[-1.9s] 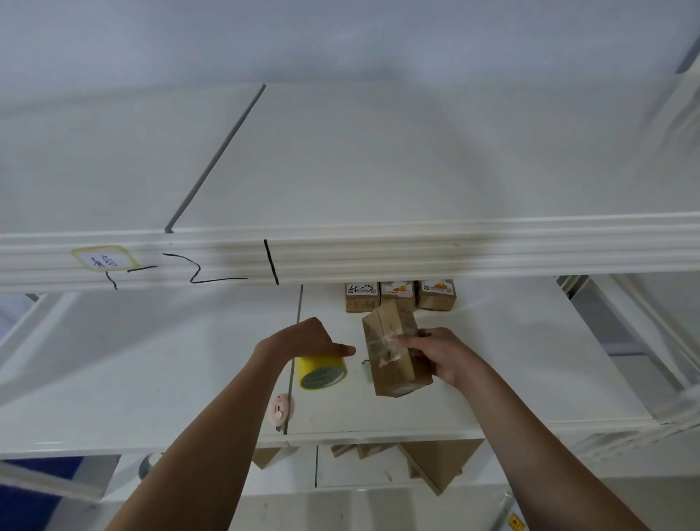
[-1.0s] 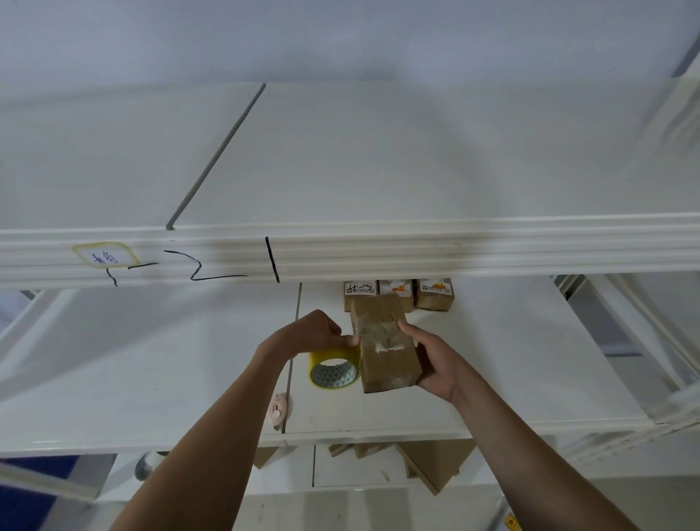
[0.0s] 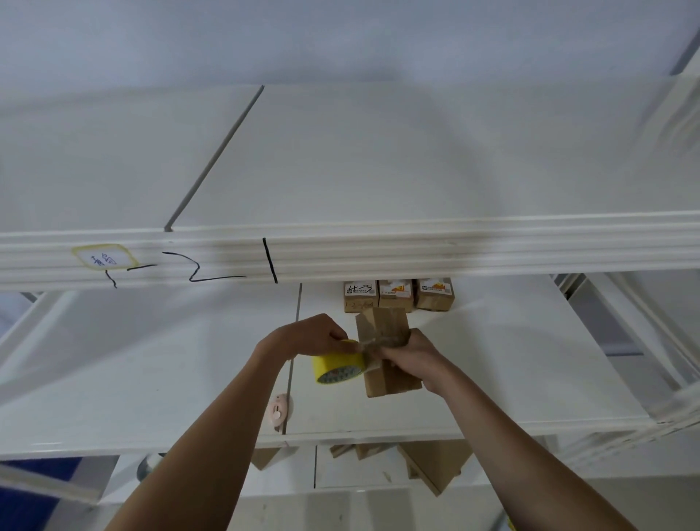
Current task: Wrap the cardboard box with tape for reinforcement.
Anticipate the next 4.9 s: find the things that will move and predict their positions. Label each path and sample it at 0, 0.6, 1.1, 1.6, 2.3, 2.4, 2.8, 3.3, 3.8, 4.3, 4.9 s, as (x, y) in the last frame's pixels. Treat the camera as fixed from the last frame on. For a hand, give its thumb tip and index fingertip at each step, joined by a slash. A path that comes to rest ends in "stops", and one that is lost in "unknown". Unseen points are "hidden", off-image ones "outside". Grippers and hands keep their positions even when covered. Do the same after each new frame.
left hand: (362, 343)/(338, 358) (357, 350)/(325, 353) (367, 345)/(331, 350) (369, 349)/(346, 350) (366, 353)/(344, 359) (363, 350)/(333, 356) (372, 350)/(341, 352) (359, 351)/(337, 353) (353, 353)/(338, 359) (357, 348)/(330, 352) (364, 342)/(336, 350)
right hand: (363, 347)/(385, 338) (379, 346)/(395, 338) (380, 340)/(380, 341) (367, 349)/(377, 344) (385, 353)/(387, 349) (386, 349)/(388, 346) (390, 341)/(384, 338) (365, 352)/(378, 339) (384, 356)/(385, 344) (387, 350)/(384, 331) (391, 315)/(383, 338)

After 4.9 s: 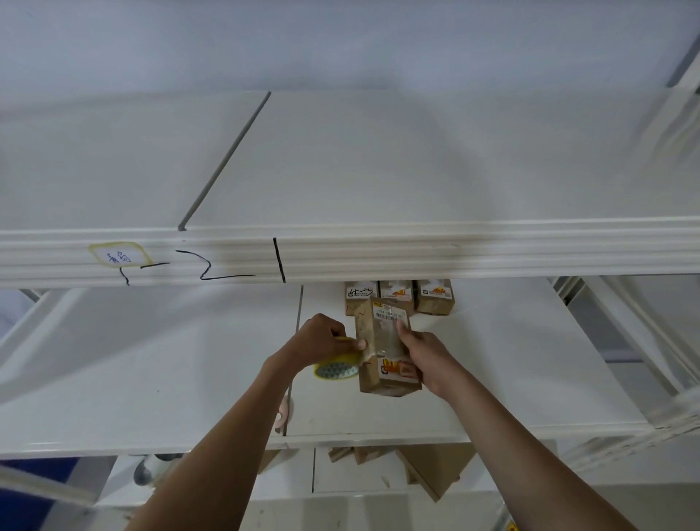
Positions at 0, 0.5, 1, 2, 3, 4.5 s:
cardboard box with shipping label: (387, 348) (394, 353) (394, 346) (380, 352) (394, 347) (401, 379)
yellow tape roll: (337, 365) (346, 366) (318, 369) (332, 362) (327, 375) (340, 384)
left hand: (365, 344)/(337, 352) (363, 344)/(354, 357) (353, 349)/(328, 357) (362, 348)/(339, 350) (358, 350)/(327, 359) (362, 365)/(346, 368)
right hand: (392, 318)/(383, 341) (380, 349)/(389, 349) (383, 344)/(387, 342) (363, 339)/(368, 345) (392, 342)/(387, 341) (397, 373)/(414, 378)

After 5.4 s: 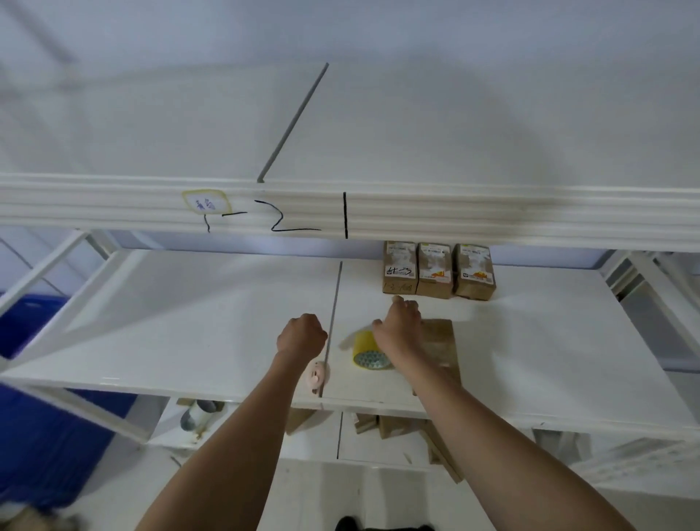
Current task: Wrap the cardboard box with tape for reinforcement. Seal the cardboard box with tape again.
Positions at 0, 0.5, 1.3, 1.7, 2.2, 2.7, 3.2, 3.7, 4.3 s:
small pink cutter: (317, 376) (316, 382) (367, 329) (417, 319) (421, 334) (413, 350) stops
left hand: (318, 333)/(318, 334) (319, 378)/(308, 372) (365, 337)/(364, 322) (368, 303)/(373, 307) (388, 343)/(388, 331) (383, 342)/(386, 333) stops
right hand: (377, 317)/(395, 301) (356, 330)/(365, 315) (365, 336)/(370, 328) (413, 319)/(410, 322) (419, 330)/(413, 332) (405, 345)/(406, 348) (401, 342)/(408, 357) (401, 340)/(405, 354) (398, 345)/(409, 358)

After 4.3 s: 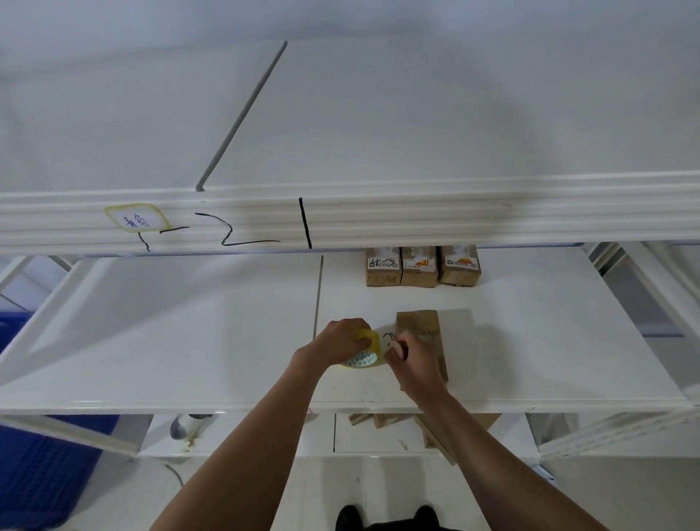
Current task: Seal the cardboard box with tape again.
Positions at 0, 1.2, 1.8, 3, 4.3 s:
yellow tape roll: (363, 349) (359, 362) (362, 358) (349, 372) (263, 445)
small pink cutter: (395, 348) (410, 335) (458, 338) (451, 359) (451, 359)
left hand: (367, 338)/(370, 331) (382, 337)/(384, 338) (361, 328)/(366, 331) (346, 342)/(352, 348) (257, 428)/(257, 425)
right hand: (384, 344)/(397, 356) (416, 330)/(416, 333) (461, 334)/(461, 334) (357, 343)/(354, 350) (274, 403)/(262, 415)

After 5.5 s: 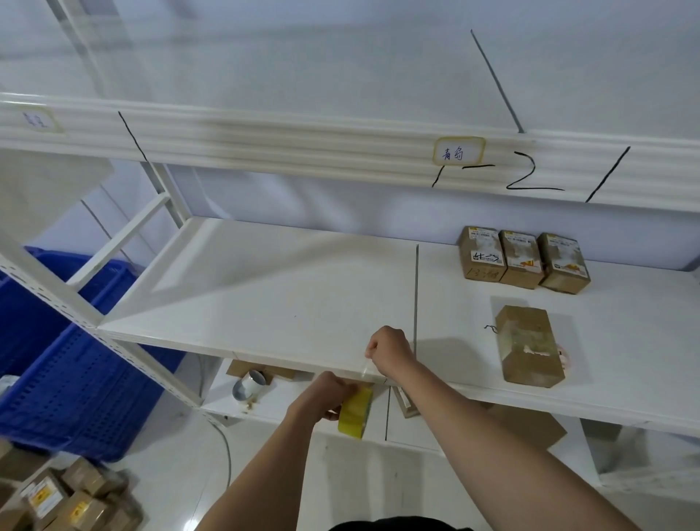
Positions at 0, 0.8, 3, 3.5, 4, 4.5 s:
cardboard box with shipping label: (529, 346) (529, 346) (526, 346) (527, 347) (525, 347) (542, 327)
left hand: (353, 385)/(354, 393) (356, 378)/(351, 390) (504, 338)/(500, 346) (493, 328)/(493, 335) (497, 335)/(499, 344) (534, 311)/(508, 315)
right hand: (374, 351)/(371, 356) (375, 350)/(377, 334) (538, 346)/(546, 344) (549, 350)/(547, 344) (543, 349)/(546, 331) (558, 320)/(567, 322)

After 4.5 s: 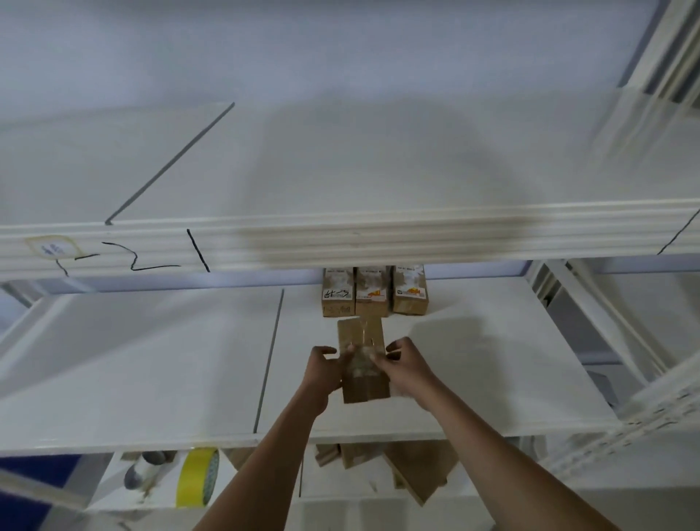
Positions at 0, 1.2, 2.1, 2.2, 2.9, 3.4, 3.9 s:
cardboard box with shipping label: (363, 359) (363, 364) (446, 351) (450, 356) (462, 352) (442, 355) (435, 353)
left hand: (353, 345)/(339, 351) (353, 336)/(355, 338) (433, 340)/(424, 330) (435, 348)/(424, 336) (432, 340)/(430, 334) (427, 351)/(438, 348) (436, 336)/(424, 344)
right hand: (369, 350)/(385, 350) (373, 338)/(368, 348) (455, 330)/(442, 336) (453, 340)/(442, 340) (446, 345)/(473, 338) (454, 341)/(444, 347) (447, 334)/(431, 334)

